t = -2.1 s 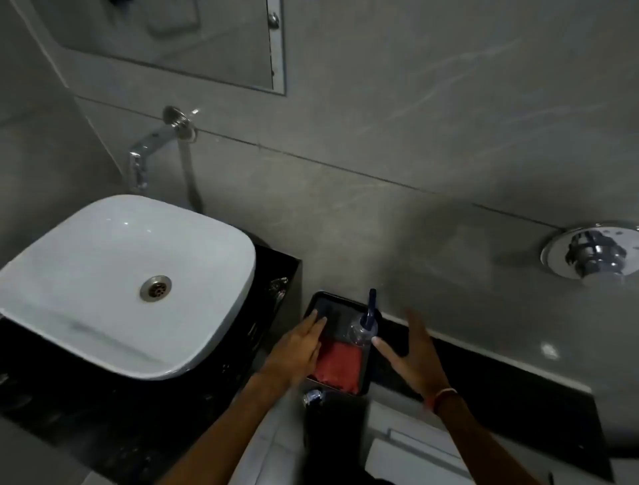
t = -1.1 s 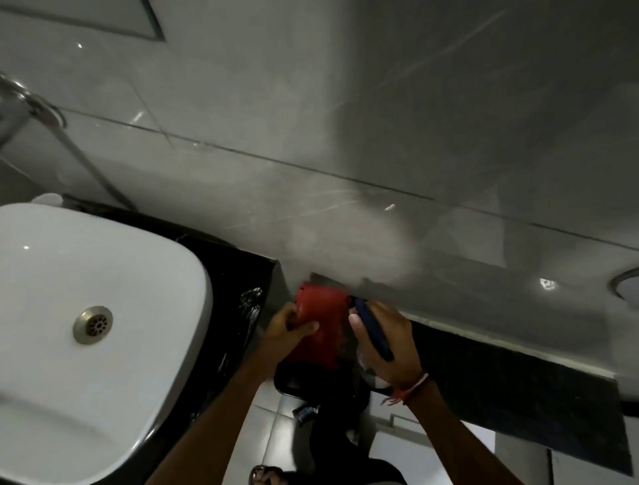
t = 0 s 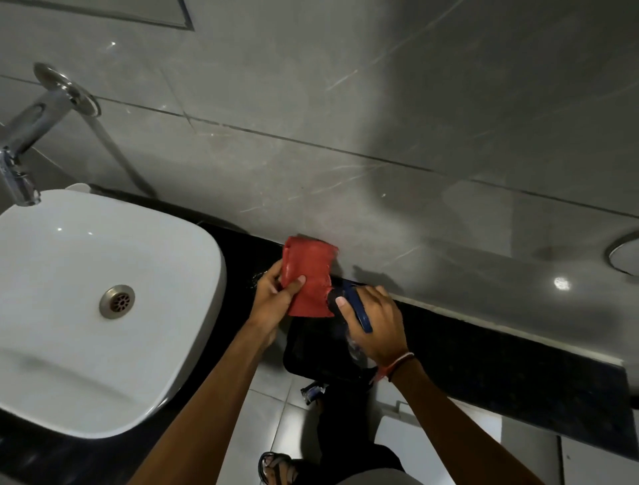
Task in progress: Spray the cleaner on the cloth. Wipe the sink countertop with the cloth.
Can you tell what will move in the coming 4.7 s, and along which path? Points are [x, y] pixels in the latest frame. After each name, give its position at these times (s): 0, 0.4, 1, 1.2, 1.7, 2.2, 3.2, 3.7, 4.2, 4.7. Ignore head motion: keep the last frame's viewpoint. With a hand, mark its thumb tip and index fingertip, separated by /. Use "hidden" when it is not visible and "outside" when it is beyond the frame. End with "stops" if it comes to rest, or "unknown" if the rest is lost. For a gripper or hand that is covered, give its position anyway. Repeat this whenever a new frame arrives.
red cloth: [309, 277] [295, 284] [314, 317] [308, 328] [257, 265] [254, 284] [227, 352] outside [161, 461] [6, 439]
clear spray bottle with blue trigger: [357, 328] [365, 317] [373, 311] stops
left hand: [306, 277]/[300, 258] [286, 280]/[286, 267] [302, 307]/[298, 313] [265, 324]/[257, 324] [108, 381]/[116, 345] [106, 382]/[117, 345] [105, 382]/[112, 339] outside/[137, 460] [193, 478]/[179, 436] [26, 442]/[36, 402]
right hand: [341, 295]/[349, 301] [351, 300]/[366, 297] [365, 294]/[305, 290] [356, 311]/[310, 309] [247, 272]/[251, 249] [245, 303]/[245, 282] [218, 367]/[220, 336] [184, 396]/[185, 378] [47, 440]/[69, 388] [34, 447]/[52, 384]

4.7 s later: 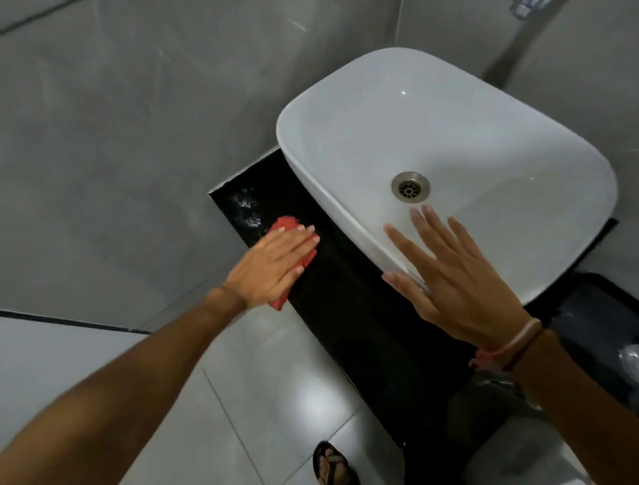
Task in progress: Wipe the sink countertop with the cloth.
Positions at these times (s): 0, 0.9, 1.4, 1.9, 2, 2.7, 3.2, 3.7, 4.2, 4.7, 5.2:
red cloth: [288, 255] [392, 346] [287, 218] [236, 199] [231, 201] [381, 400] [359, 293] [244, 198] [310, 309] [429, 376] [422, 400]
left hand: [300, 267]/[312, 239] [440, 389]/[442, 345] [298, 231]/[311, 205] [250, 197]/[248, 175] [242, 201]/[234, 181] [405, 405]/[373, 368] [366, 313]/[385, 280] [257, 198]/[255, 178] [317, 302]/[279, 286] [468, 411]/[460, 362] [437, 379]/[433, 336]
right hand: [392, 274]/[392, 227] [397, 261]/[396, 213] [435, 267]/[437, 230] [427, 268]/[435, 234] [428, 269]/[436, 232] [428, 269]/[438, 227] [417, 260]/[427, 217] [432, 271]/[442, 228] [427, 270]/[438, 227] [458, 269]/[460, 238] [434, 439]/[411, 431]

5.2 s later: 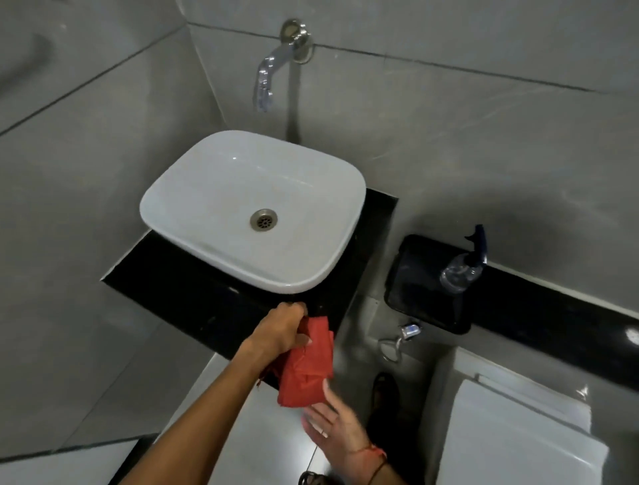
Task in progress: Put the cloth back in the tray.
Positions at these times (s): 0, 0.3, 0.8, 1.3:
red cloth: [306, 363] [314, 367] [435, 301] [432, 282]
left hand: [308, 343]/[303, 316] [329, 340]/[324, 321] [428, 296]/[415, 289] [422, 253]/[420, 238]
right hand: [314, 383]/[310, 391] [318, 378]/[317, 373] [450, 307]/[469, 304] [443, 257]/[450, 257]

